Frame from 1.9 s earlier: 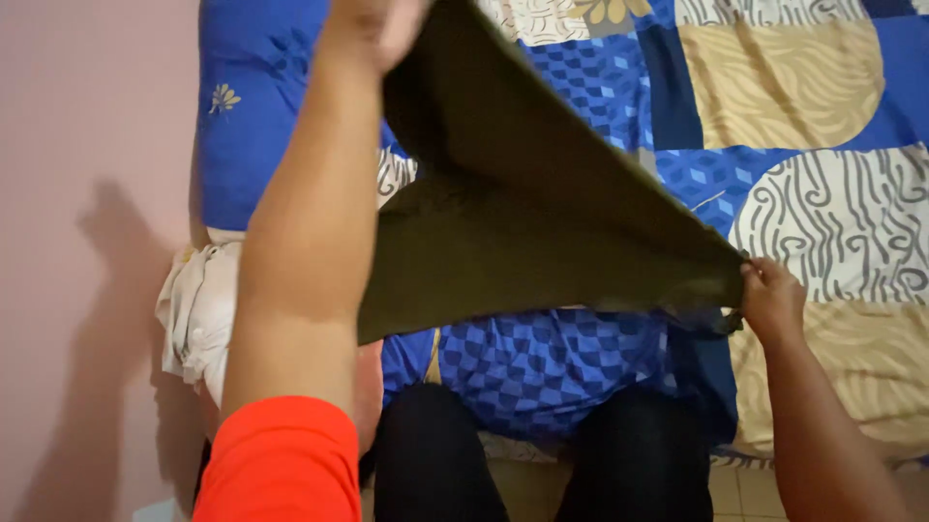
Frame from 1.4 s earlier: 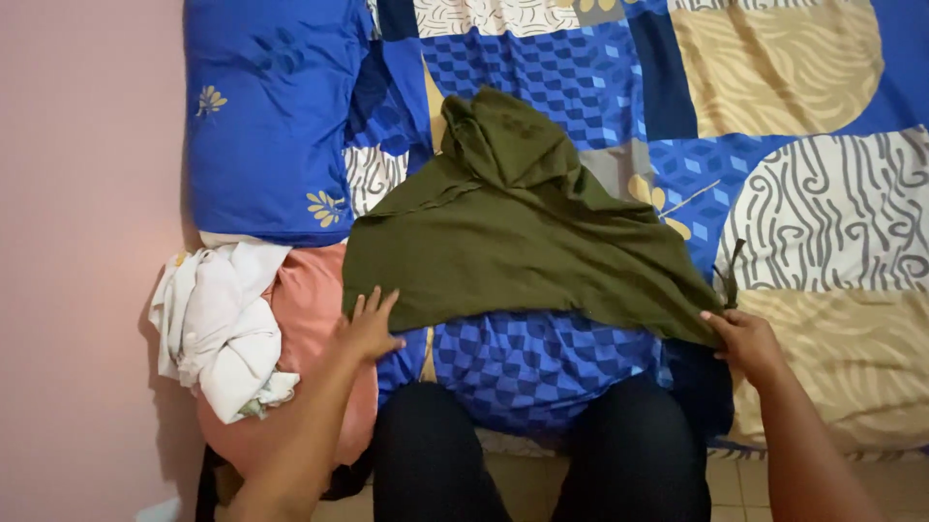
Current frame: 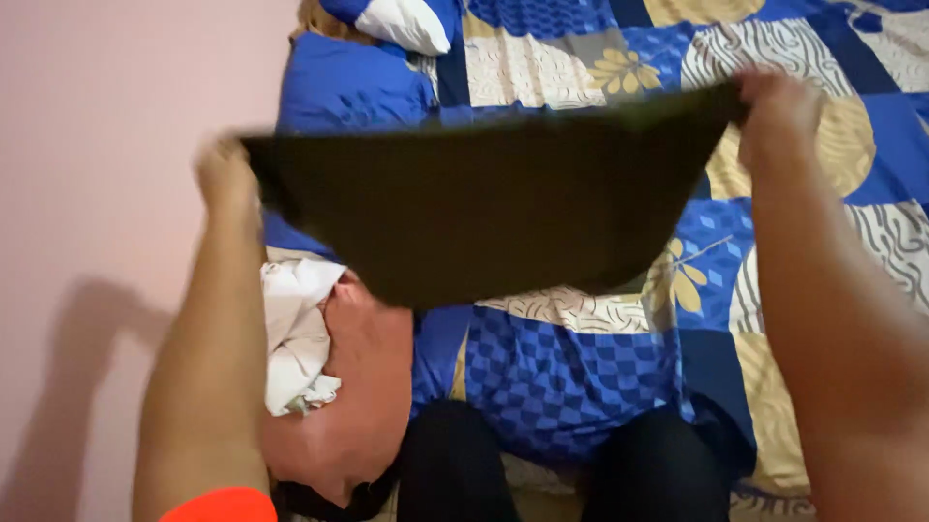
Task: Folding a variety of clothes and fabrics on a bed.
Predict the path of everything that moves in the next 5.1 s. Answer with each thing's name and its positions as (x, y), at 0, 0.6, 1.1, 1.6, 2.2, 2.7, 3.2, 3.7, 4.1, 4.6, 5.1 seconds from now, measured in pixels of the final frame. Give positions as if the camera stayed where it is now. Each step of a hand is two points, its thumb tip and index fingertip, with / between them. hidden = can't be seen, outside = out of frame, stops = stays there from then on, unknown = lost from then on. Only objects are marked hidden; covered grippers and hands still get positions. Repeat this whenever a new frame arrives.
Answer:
olive green headscarf: (493, 203) (460, 216) (526, 328) (530, 348) (569, 336) (571, 331) (539, 337) (501, 372) (474, 340) (506, 327) (504, 328)
left hand: (230, 142)/(240, 141) (163, 356)/(171, 342) (364, 466)/(365, 453) (371, 503)/(373, 492) (464, 446)/(461, 414) (446, 399)/(449, 385) (376, 343)/(384, 335) (331, 480)/(347, 457) (357, 438)/(359, 418) (411, 362)/(393, 354) (379, 354)/(369, 349)
right hand: (766, 72)/(743, 85) (834, 182)/(817, 176) (744, 390)/(728, 381) (743, 420)/(738, 416) (461, 449)/(456, 434) (491, 455)/(481, 446) (532, 470)/(509, 437) (494, 521)/(463, 500) (507, 290)/(504, 294) (593, 342)/(597, 315) (682, 424)/(682, 410)

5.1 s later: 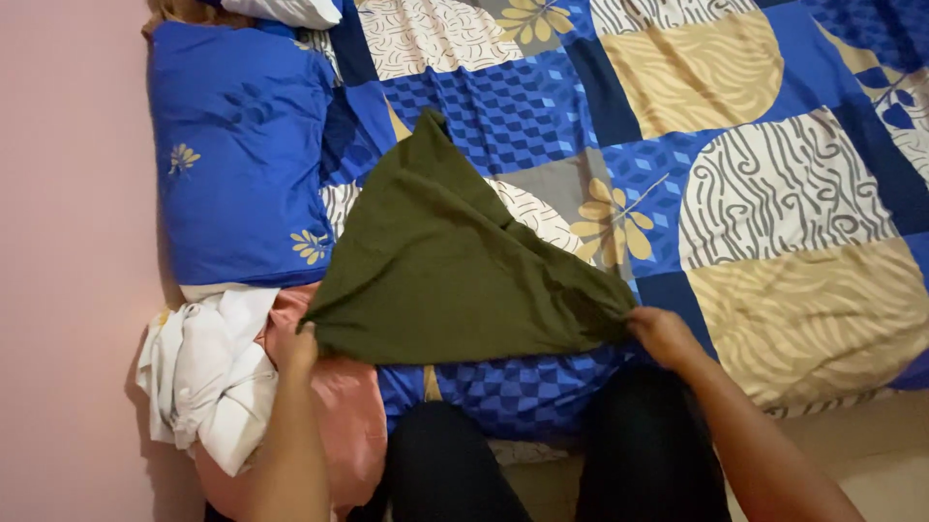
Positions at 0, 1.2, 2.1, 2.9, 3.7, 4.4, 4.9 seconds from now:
olive green headscarf: (443, 268) (478, 320) (489, 301) (463, 299) (436, 322) stops
left hand: (311, 323)/(300, 319) (430, 218)/(415, 205) (393, 152)/(384, 147) (321, 423)/(316, 431) (317, 442)/(307, 443) (316, 454)/(315, 447) (312, 456)/(307, 448)
right hand: (634, 330)/(632, 315) (664, 312)/(680, 301) (667, 338)/(677, 337) (656, 328)/(667, 293) (640, 342)/(623, 322) (645, 338)/(667, 320) (655, 306)/(668, 297)

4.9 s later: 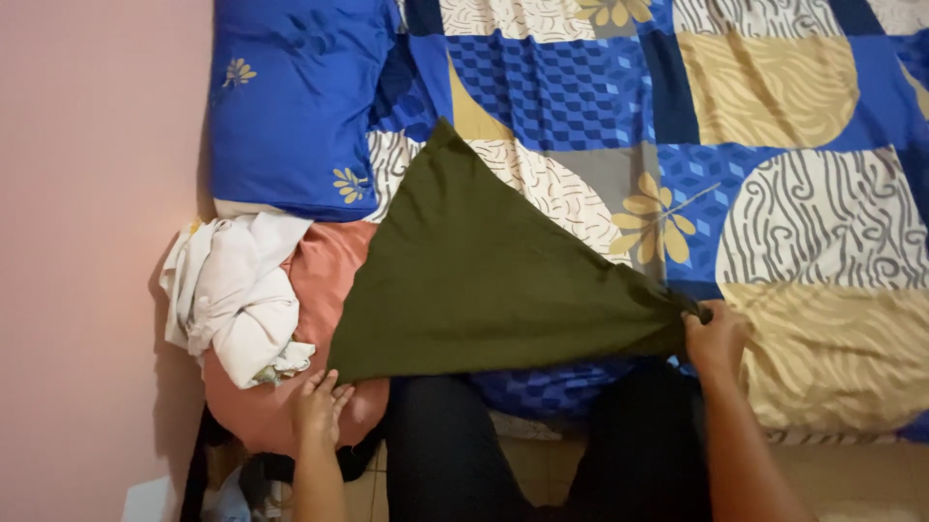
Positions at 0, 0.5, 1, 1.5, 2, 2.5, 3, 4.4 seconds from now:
olive green headscarf: (472, 276) (441, 286) (444, 273) (457, 258) (456, 258) (453, 262) (458, 294) (463, 339)
left hand: (332, 375)/(328, 369) (341, 384)/(333, 388) (332, 389)/(326, 392) (336, 350)/(333, 338) (359, 285)/(353, 283) (400, 343)/(407, 317) (410, 380)/(422, 361) (422, 245)/(410, 231)
right hand: (686, 308)/(701, 303) (453, 262)/(464, 215) (486, 390)/(469, 344) (508, 358)/(510, 357) (509, 320)/(522, 317) (509, 355)/(496, 334) (533, 381)/(529, 363) (529, 310)/(531, 305)

